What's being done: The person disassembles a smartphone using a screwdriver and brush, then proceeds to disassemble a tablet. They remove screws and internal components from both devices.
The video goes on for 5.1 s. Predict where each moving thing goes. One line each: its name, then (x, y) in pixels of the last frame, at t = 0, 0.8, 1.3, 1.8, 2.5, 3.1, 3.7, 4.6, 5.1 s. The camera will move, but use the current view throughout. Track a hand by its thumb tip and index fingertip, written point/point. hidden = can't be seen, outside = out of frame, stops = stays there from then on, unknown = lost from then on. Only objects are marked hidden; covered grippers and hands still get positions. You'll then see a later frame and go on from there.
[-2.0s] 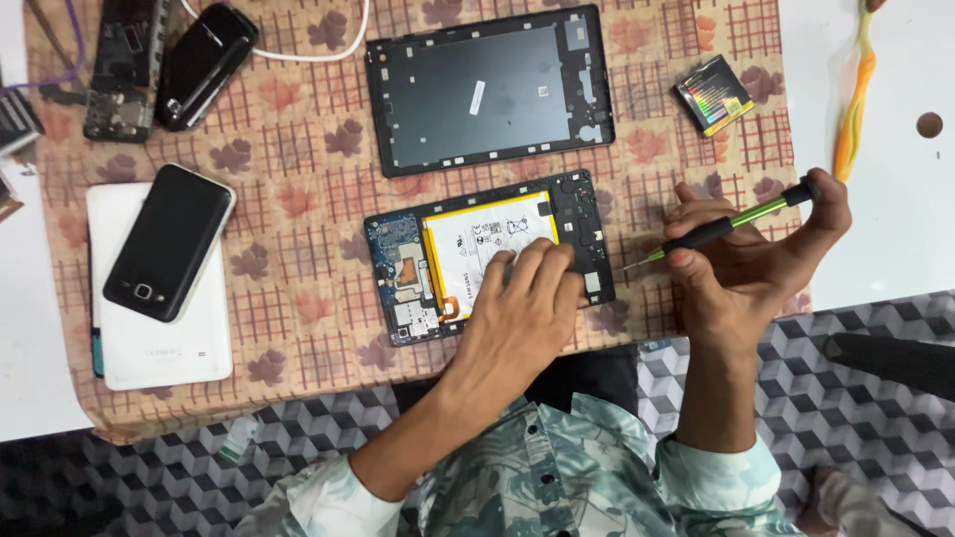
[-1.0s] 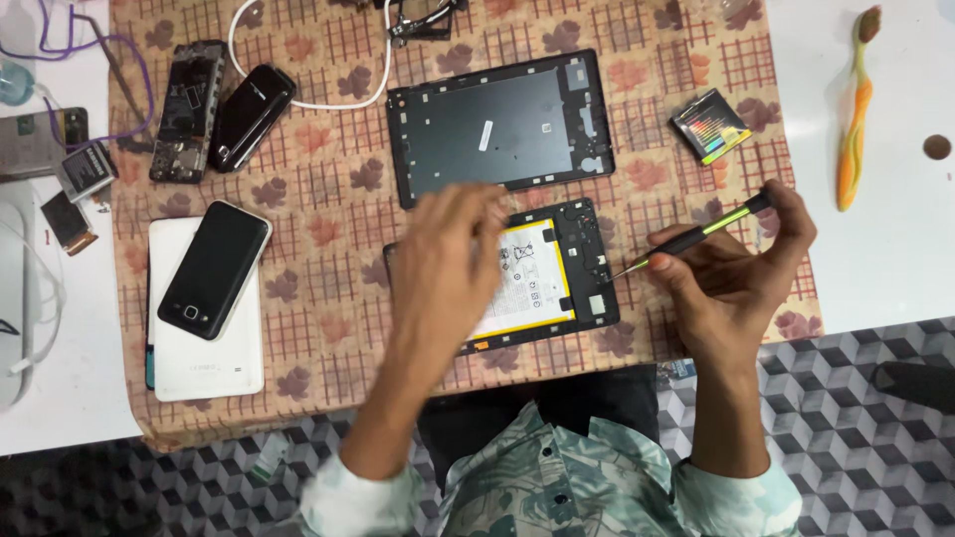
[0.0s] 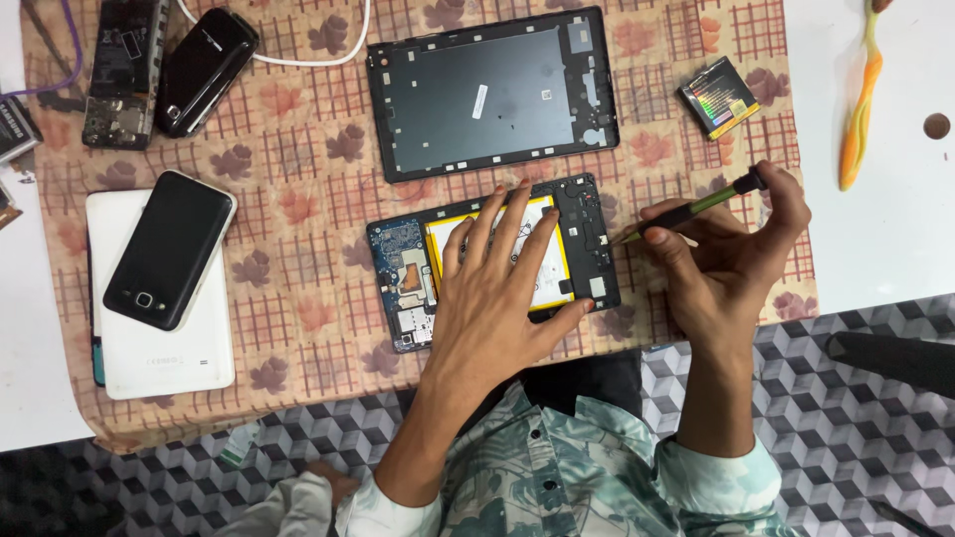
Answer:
green and black precision screwdriver: (691, 210) (634, 223) (643, 224) (661, 220) (669, 214) (665, 224) stops
left hand: (583, 305)/(547, 213) (582, 309)/(547, 213) (584, 309)/(550, 216) (586, 311)/(549, 216) (585, 309)/(548, 216) (586, 308)/(547, 216) (594, 311)/(572, 227) (596, 268)/(588, 220) (602, 268)/(591, 222)
right hand: (651, 229)/(754, 180) (615, 250)/(655, 181) (610, 248)/(677, 188) (621, 250)/(715, 182) (644, 245)/(726, 178) (629, 249)/(721, 184) (628, 239)/(723, 177) (624, 240)/(720, 177) (627, 257)/(716, 185)

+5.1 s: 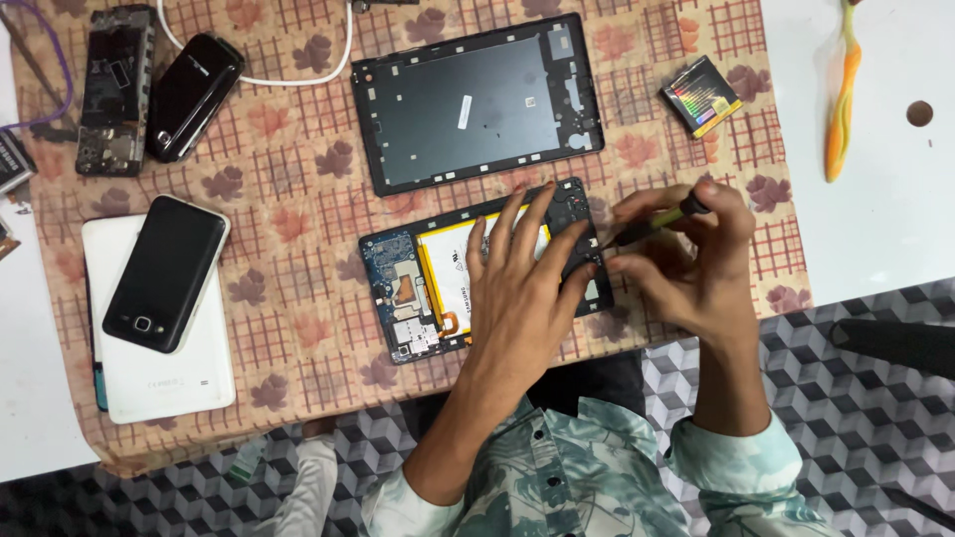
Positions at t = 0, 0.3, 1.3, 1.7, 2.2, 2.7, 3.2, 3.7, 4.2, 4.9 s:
green and black precision screwdriver: (651, 224) (654, 225) (657, 224) (660, 217) (660, 220) (662, 220) (663, 218) (671, 214) (754, 200) (775, 217)
left hand: (590, 271)/(576, 225) (592, 271)/(578, 225) (588, 274)/(581, 236) (592, 271)/(583, 236) (592, 270)/(583, 232) (574, 268)/(578, 224) (569, 282)/(581, 220) (607, 274)/(597, 244) (586, 270)/(604, 252) (570, 216)/(551, 206)
right hand: (614, 258)/(692, 184) (635, 251)/(694, 192) (624, 251)/(708, 184) (625, 237)/(714, 166) (629, 243)/(701, 176) (629, 244)/(708, 176) (633, 240)/(722, 166) (643, 238)/(725, 172) (696, 218)/(838, 166) (710, 230)/(868, 196)

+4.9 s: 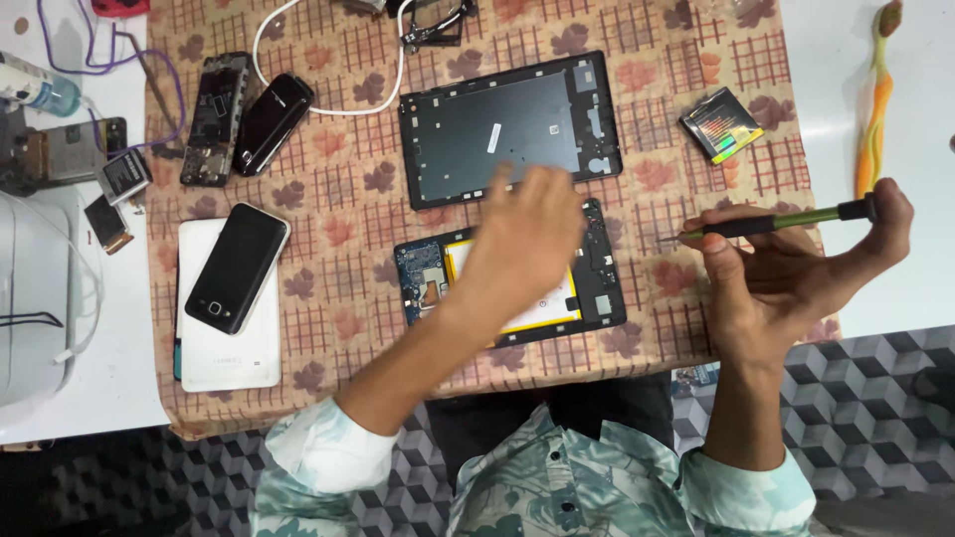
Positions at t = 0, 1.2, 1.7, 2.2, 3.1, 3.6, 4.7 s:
green and black precision screwdriver: (770, 222) (680, 210) (628, 220) (625, 198) (626, 198) (628, 192) (631, 191)
left hand: (577, 222)/(560, 214) (588, 316)/(549, 221) (589, 313)/(549, 224) (588, 311)/(565, 234) (590, 308)/(580, 249) (597, 291)/(577, 243) (597, 290)/(576, 232)
right hand: (709, 235)/(860, 201) (657, 228)/(741, 187) (606, 242)/(657, 179) (601, 229)/(646, 148) (613, 227)/(651, 145) (618, 224)/(660, 144) (610, 227)/(655, 150)

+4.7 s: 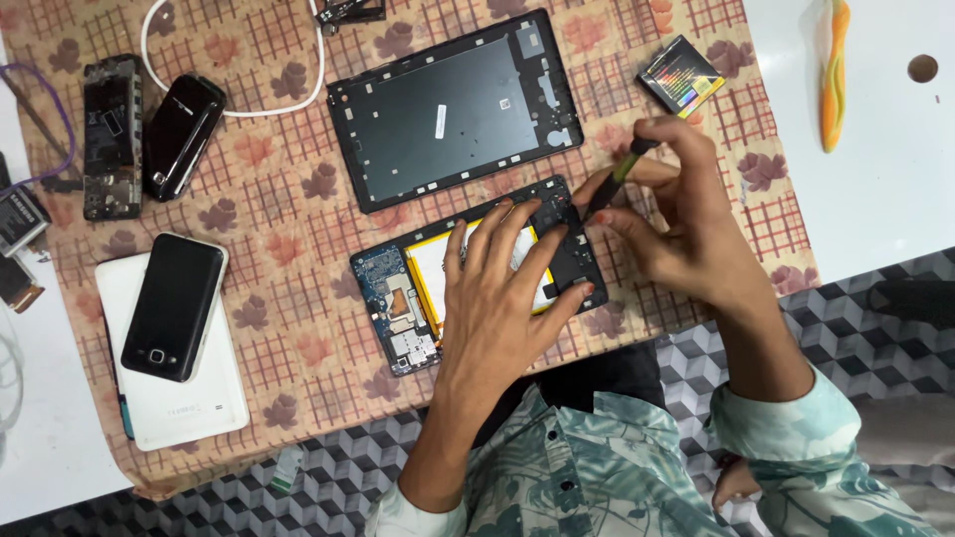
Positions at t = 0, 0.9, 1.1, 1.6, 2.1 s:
green and black precision screwdriver: (613, 180) (602, 202) (605, 197) (616, 188) (615, 186)
left hand: (589, 290)/(558, 230) (588, 291)/(570, 236) (585, 291)/(566, 235) (579, 253)/(559, 207) (581, 252)/(574, 223)
right hand: (594, 221)/(635, 132) (590, 243)/(613, 179) (580, 230)/(615, 153) (598, 226)/(640, 138) (599, 215)/(647, 143)

